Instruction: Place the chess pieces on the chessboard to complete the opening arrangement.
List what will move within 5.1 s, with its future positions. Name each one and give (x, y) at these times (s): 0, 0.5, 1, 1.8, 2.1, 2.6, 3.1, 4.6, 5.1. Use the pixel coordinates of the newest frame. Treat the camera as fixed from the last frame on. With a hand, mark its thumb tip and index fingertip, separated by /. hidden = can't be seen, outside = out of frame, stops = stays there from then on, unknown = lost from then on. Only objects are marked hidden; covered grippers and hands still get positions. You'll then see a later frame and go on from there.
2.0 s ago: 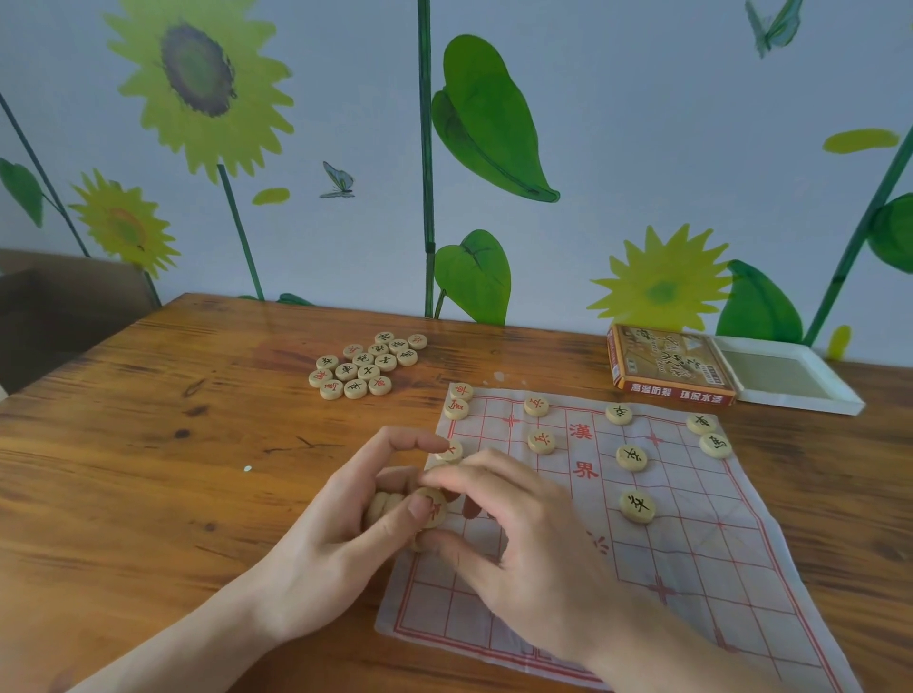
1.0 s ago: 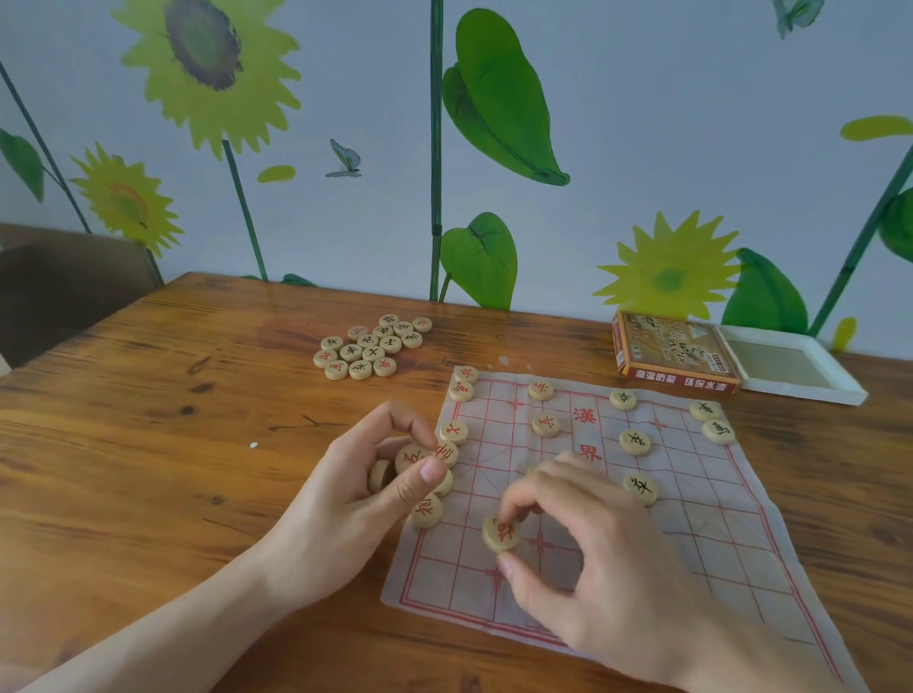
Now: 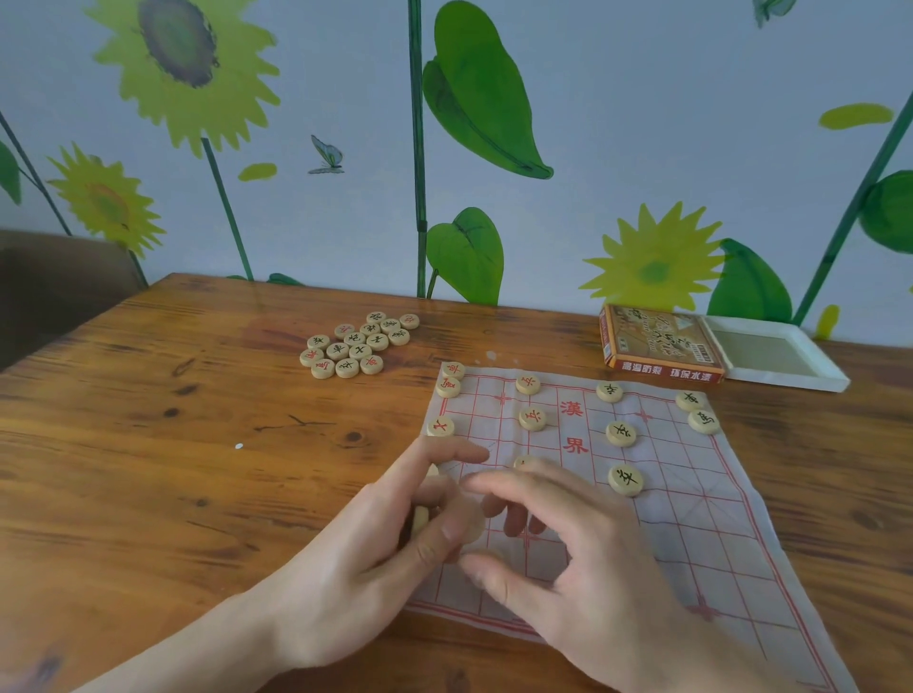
round wooden chess piece, red soldier: (464, 517) (484, 506) (529, 510) (525, 529) stops
round wooden chess piece, black horse: (418, 520) (411, 487) (435, 504) (482, 510) (487, 511) (585, 490) (718, 514) (822, 631) hidden
left hand: (464, 509)/(488, 452) (415, 488)/(454, 434) (472, 518)/(430, 496) (466, 525)/(465, 489) (461, 517)/(467, 500) (559, 504)/(565, 484) (671, 511)/(699, 502) (708, 562)/(765, 559) (556, 417)/(580, 413)
right hand: (463, 556)/(463, 484) (480, 533)/(483, 488) (519, 533)/(527, 513) (486, 538)/(486, 481) (491, 534)/(491, 485) (584, 519)/(588, 471) (720, 550)/(724, 498) (842, 636)/(815, 605) (612, 460)/(615, 453)

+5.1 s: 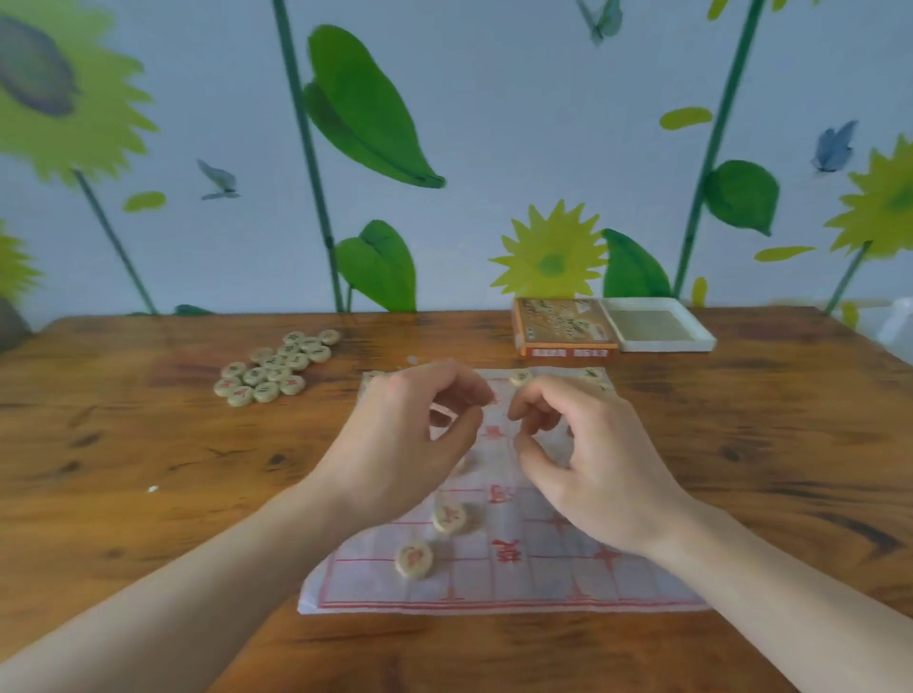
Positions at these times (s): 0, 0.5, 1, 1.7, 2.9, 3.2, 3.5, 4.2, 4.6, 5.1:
round wooden chess piece, black advisor: hidden hidden hidden hidden hidden hidden hidden (367, 346) (391, 347) (434, 347)
left hand: (458, 407)/(477, 400) (244, 395)/(246, 368) (266, 380)/(264, 374) (298, 371)/(317, 372) (304, 356)/(311, 346) (314, 347)/(340, 337) (318, 336)/(332, 326) (320, 332)/(331, 336) (366, 302)/(370, 306) (457, 349)/(467, 365)
right hand: (509, 438)/(509, 430) (353, 381)/(345, 376) (312, 403)/(303, 401) (305, 410)/(302, 418) (343, 381)/(335, 378) (346, 381)/(336, 377) (353, 375)/(343, 375) (364, 373)/(353, 378) (413, 344)/(401, 340) (447, 393)/(444, 344)

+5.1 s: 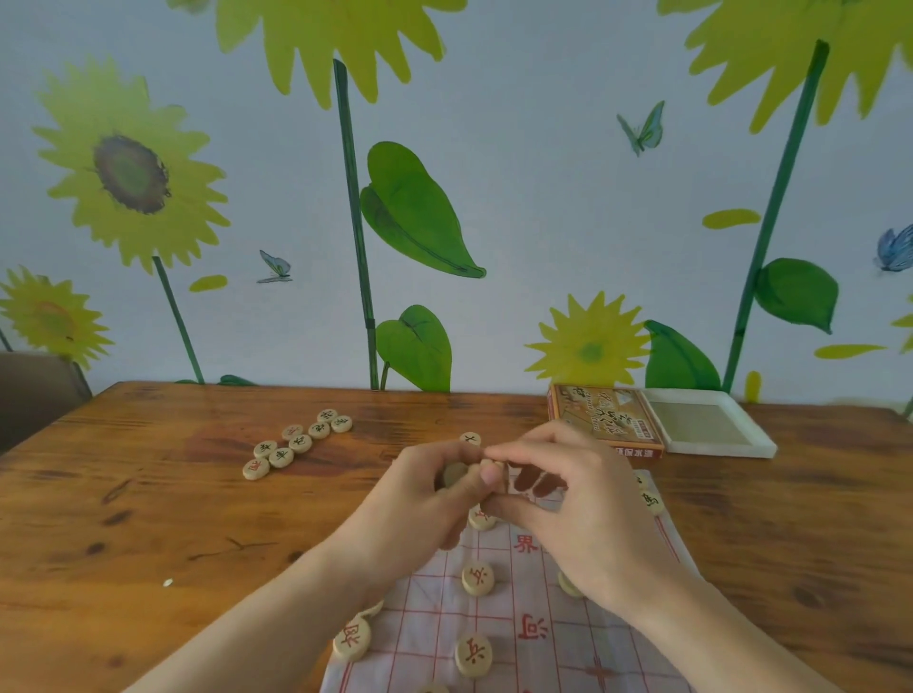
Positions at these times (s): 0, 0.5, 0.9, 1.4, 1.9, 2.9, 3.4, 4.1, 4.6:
round wooden chess piece, red cannon: (492, 473) (538, 500) (526, 506) (493, 494) (443, 500) stops
round wooden chess piece, black elephant: hidden hidden hidden (407, 440) (390, 426) (454, 457) (479, 465) (677, 510) (681, 520)
round wooden chess piece, black advisor: hidden hidden hidden hidden hidden hidden hidden (573, 512) (595, 510)
left hand: (494, 460)/(504, 476) (513, 529)/(518, 546) (511, 524)/(510, 556) (405, 399)/(433, 435) (385, 389)/(423, 410) (441, 456)/(453, 480) (461, 462)/(478, 484) (572, 494)/(588, 492) (579, 498)/(617, 515)
right hand: (481, 509)/(481, 453) (515, 537)/(535, 493) (514, 541)/(519, 494) (489, 516)/(490, 496) (443, 484)/(438, 489) (446, 484)/(447, 441) (467, 486)/(464, 445) (676, 537)/(679, 495) (682, 536)/(685, 522)

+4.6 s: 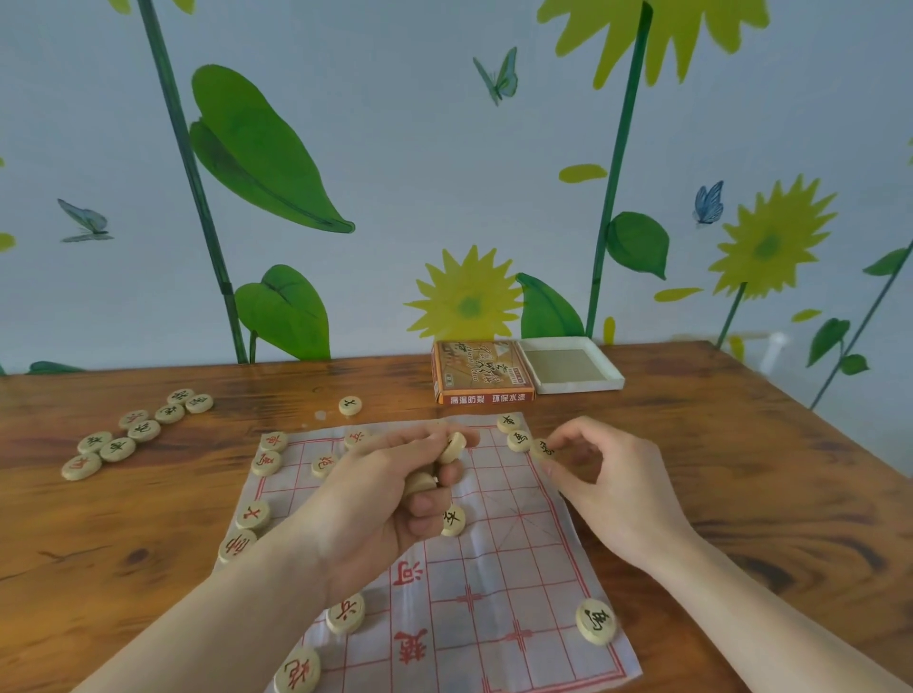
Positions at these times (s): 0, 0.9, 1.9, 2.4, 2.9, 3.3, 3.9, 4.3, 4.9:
round wooden chess piece, black elephant: (542, 449) hidden (528, 463) stops
round wooden chess piece, black advisor: (452, 447) (496, 490) (541, 485) hidden hidden hidden (539, 486) stops
round wooden chess piece, red chariot: hidden (453, 493) (461, 467) (505, 498) (514, 489) (394, 543) outside outside outside
round wooden chess piece, black soldier: hidden hidden hidden hidden (443, 496) (335, 468) (144, 522) (206, 576) (236, 584)
round wooden chess piece, red horse: hidden hidden hidden hidden (430, 515) (308, 497) (83, 597) (106, 614) (139, 639)
left hand: (445, 441)/(481, 451) (487, 480)/(510, 494) (479, 460)/(499, 489) (489, 458)/(515, 556) (456, 485)/(487, 513) (320, 471)/(362, 467) (119, 503)/(123, 542) (184, 569)/(194, 618) (129, 672)/(232, 609)
right hand: (542, 463)/(545, 450) (490, 521)/(488, 463) (519, 504)/(515, 462) (498, 524)/(490, 476) (508, 515)/(498, 468) (380, 576)/(370, 536) outside (193, 660)/(189, 572) (225, 636)/(216, 572)

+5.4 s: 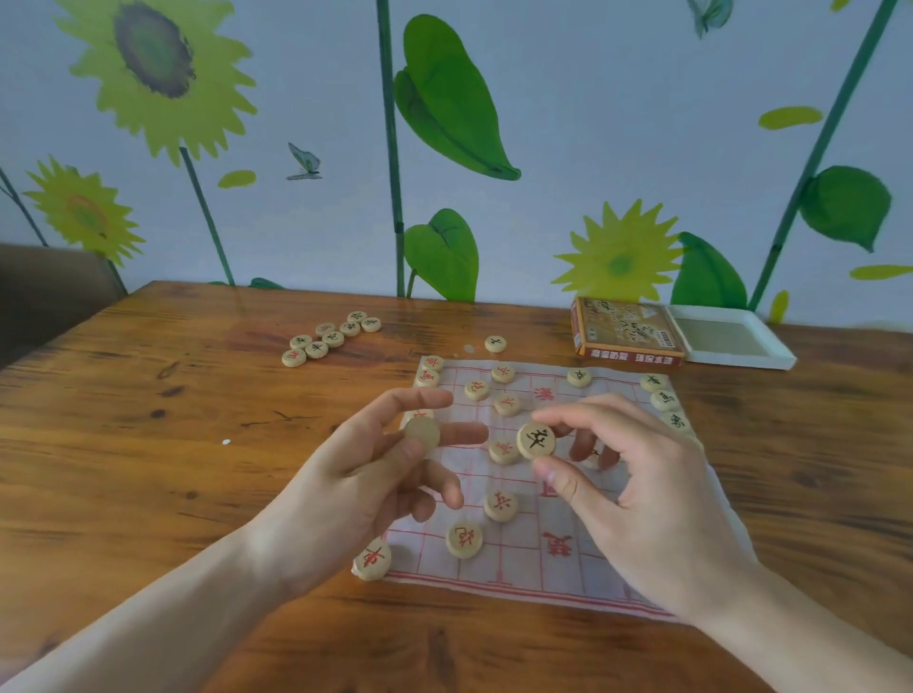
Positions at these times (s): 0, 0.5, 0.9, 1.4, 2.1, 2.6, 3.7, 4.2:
round wooden chess piece, black soldier: (536, 440) (628, 484) (616, 523) stops
round wooden chess piece, red horse: (421, 433) (594, 449) (599, 453) (622, 483) (517, 486) (395, 526) (388, 518) (388, 518)
left hand: (437, 429)/(454, 404) (612, 433)/(599, 421) (609, 481)/(602, 439) (640, 524)/(625, 471) (465, 389)/(486, 421) (337, 402)/(367, 419) (298, 347)/(289, 327) (314, 326)/(316, 322)
right hand: (536, 461)/(532, 426) (626, 510)/(625, 483) (647, 511)/(650, 459) (640, 516)/(638, 463) (514, 520)/(516, 490) (421, 521)/(381, 527) (483, 470)/(447, 452) (501, 448)/(464, 430)

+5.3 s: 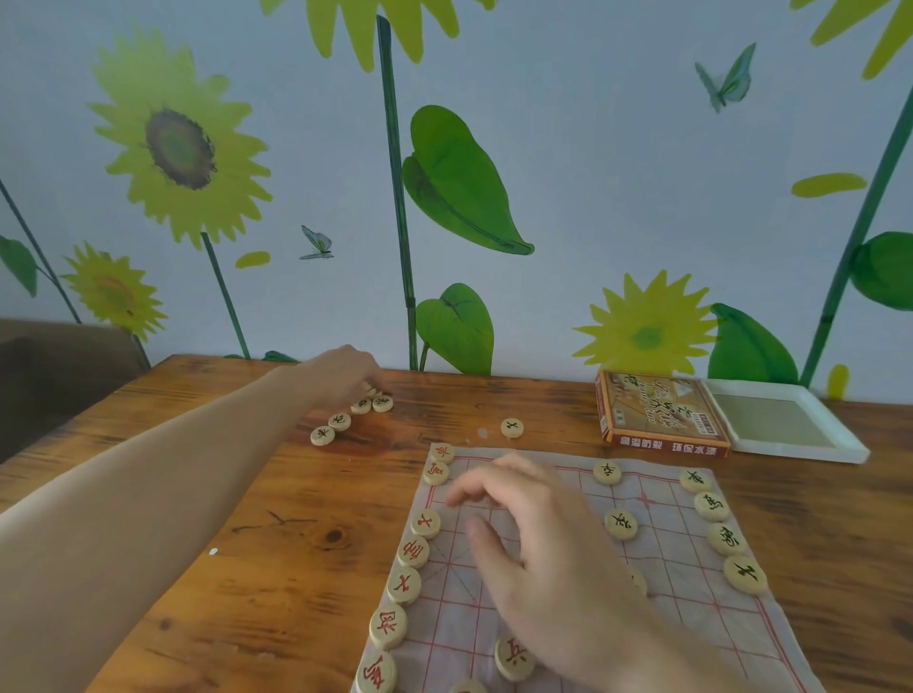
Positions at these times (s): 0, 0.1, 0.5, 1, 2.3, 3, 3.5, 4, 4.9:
round wooden chess piece, black cannon: hidden hidden hidden hidden hidden (582, 477) (590, 495) (661, 458) hidden
handful of round wooden chess pieces: (361, 402) (362, 402) (358, 404) (357, 406) hidden (548, 488) (547, 506) (541, 490) (556, 510)
left hand: (356, 386)/(384, 387) (358, 385)/(383, 389) (365, 386)/(375, 389) (354, 384)/(378, 388) (355, 401)/(360, 402) (548, 471)/(572, 479) (546, 491)/(572, 487) (531, 465)/(557, 468) (597, 519)/(594, 515)
right hand: (462, 507)/(436, 501) (450, 463)/(426, 462) (434, 407)/(419, 405) (453, 425)/(426, 410) (449, 434)/(426, 410) (563, 517)/(584, 475) (580, 527)/(580, 469) (652, 478)/(653, 452) (580, 541)/(573, 485)

